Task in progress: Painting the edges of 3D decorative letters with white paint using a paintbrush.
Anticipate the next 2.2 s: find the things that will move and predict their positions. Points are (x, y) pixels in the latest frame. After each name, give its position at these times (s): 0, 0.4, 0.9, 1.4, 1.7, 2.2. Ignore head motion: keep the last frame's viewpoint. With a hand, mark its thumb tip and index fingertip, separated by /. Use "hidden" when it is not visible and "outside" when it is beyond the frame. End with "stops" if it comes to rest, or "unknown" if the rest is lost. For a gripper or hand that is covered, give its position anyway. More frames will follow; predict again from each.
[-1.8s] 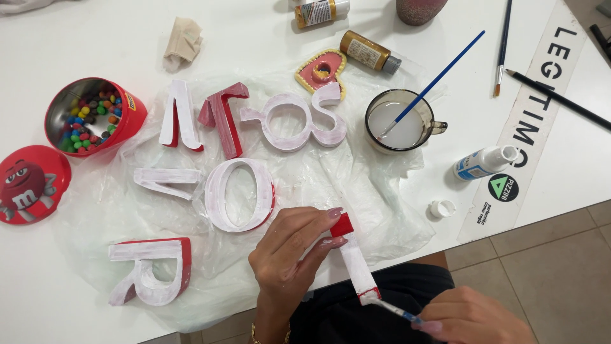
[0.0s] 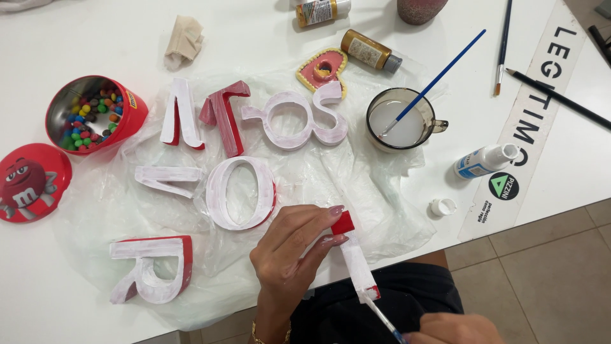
blue paintbrush with white paint smears: (390, 326) (383, 328) (385, 330) (504, 324) (501, 312) (501, 316)
right hand: (421, 338)/(405, 336) (425, 343)/outside (430, 343)/outside (488, 322)/(457, 305) (475, 303)/(446, 298) (466, 303)/(449, 297)

